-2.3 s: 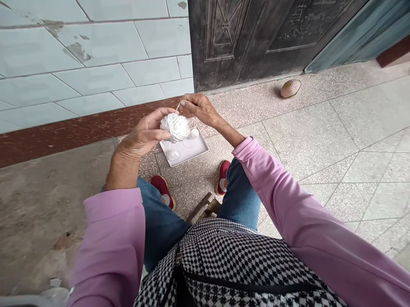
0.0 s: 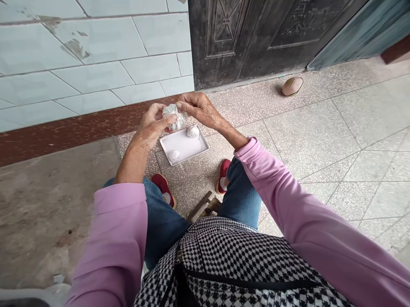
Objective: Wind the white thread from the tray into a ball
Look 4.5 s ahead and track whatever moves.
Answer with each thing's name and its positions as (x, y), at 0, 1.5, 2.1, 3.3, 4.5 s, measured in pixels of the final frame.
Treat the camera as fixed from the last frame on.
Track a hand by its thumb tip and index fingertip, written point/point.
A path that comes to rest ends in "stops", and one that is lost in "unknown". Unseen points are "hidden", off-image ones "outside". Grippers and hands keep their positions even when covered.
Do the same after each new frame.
large white thread ball: (174, 118) (176, 120) (168, 108) (155, 110) (181, 125)
left hand: (178, 117)/(166, 112) (183, 132)/(177, 111) (176, 117)/(172, 101) (160, 107)/(144, 103) (182, 128)/(181, 117)
right hand: (162, 99)/(182, 112) (172, 101)/(185, 111) (162, 98)/(178, 111) (169, 124)/(171, 131) (165, 102)/(179, 112)

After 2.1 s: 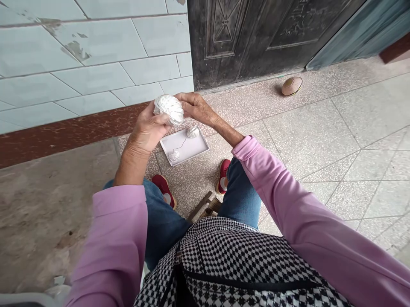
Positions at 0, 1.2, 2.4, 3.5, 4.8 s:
large white thread ball: (168, 109) (155, 111) (181, 125) (169, 118) (186, 132)
left hand: (176, 118)/(172, 102) (160, 107)/(144, 104) (182, 128)/(181, 118) (175, 122)/(168, 113) (192, 139)/(189, 122)
right hand: (162, 99)/(178, 112) (169, 124)/(171, 132) (165, 103)/(179, 113) (160, 98)/(180, 111) (173, 108)/(184, 111)

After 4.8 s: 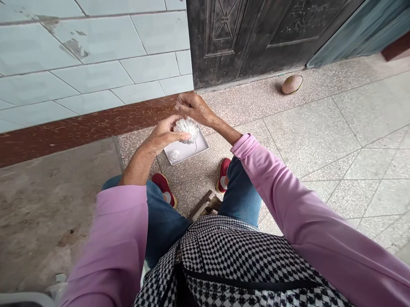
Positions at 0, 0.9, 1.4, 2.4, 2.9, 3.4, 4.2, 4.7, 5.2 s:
large white thread ball: (186, 130) (158, 112) (182, 124) (153, 110) (184, 126) (164, 111) (160, 113) (179, 121) (166, 109)
left hand: (191, 138)/(188, 121) (169, 111)/(154, 106) (184, 122)/(184, 117) (162, 105)/(144, 103) (184, 123)/(181, 121) (166, 109)/(166, 103) (171, 117)/(153, 105) (178, 125)/(174, 107) (167, 112)/(156, 100)
right hand: (172, 106)/(184, 110) (157, 121)/(173, 126) (167, 98)/(184, 107) (162, 123)/(173, 130) (170, 99)/(185, 110) (171, 107)/(180, 113) (164, 110)/(175, 119) (162, 97)/(182, 106) (172, 108)/(176, 116)

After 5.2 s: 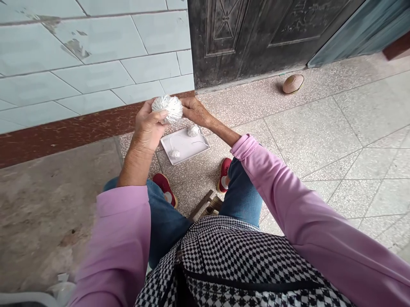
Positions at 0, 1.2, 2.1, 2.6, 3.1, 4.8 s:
large white thread ball: (167, 109) (174, 113) (169, 116) (183, 121) (120, 91) (168, 98)
left hand: (168, 112)/(157, 100) (174, 120)/(167, 104) (178, 124)/(157, 109) (180, 131)/(175, 108) (118, 97)/(115, 94) (169, 100)/(161, 97)
right hand: (173, 108)/(177, 116) (159, 100)/(181, 108) (167, 106)/(178, 116) (168, 99)/(183, 108) (171, 104)/(186, 116) (173, 115)/(176, 117)

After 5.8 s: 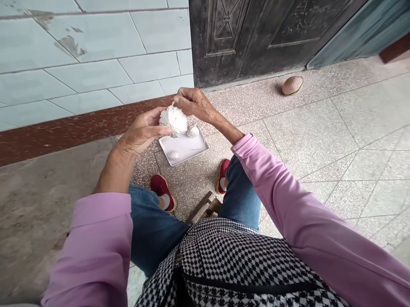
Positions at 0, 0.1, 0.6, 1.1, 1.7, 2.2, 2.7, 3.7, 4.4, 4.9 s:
large white thread ball: (174, 122) (171, 116) (150, 107) (174, 123) (163, 110) (151, 108) (163, 117) (162, 113) (143, 100) (50, 100)
left hand: (174, 133)/(173, 113) (172, 128)/(169, 110) (160, 112)/(139, 100) (178, 131)/(174, 116) (165, 117)/(156, 103) (162, 115)/(134, 100) (172, 126)/(157, 110) (165, 120)/(159, 106) (144, 106)/(131, 104) (46, 101)/(34, 99)
right hand: (159, 97)/(183, 107) (155, 95)/(179, 108) (160, 125)/(171, 130) (154, 107)/(180, 112) (167, 109)/(176, 112) (163, 121)/(167, 129) (161, 108)/(174, 116) (168, 108)/(170, 115) (159, 114)/(162, 121) (194, 100)/(202, 114)

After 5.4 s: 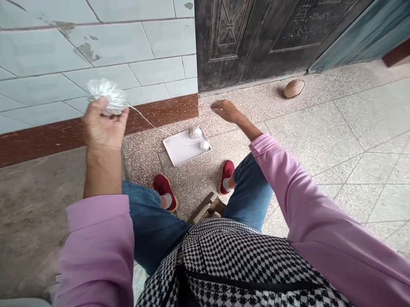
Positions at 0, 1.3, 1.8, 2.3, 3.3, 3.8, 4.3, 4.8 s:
large white thread ball: (108, 96) (166, 117) (177, 120) (172, 115) (163, 111) (155, 109) (179, 127) (163, 109)
left hand: (108, 102)/(96, 99) (173, 127)/(159, 112) (177, 129)/(170, 114) (174, 123)/(165, 106) (165, 111)/(162, 104) (166, 110)/(149, 103) (185, 127)/(182, 122) (164, 109)/(164, 104)
right hand: (210, 109)/(209, 113) (174, 107)/(174, 117) (171, 104)/(183, 110) unknown

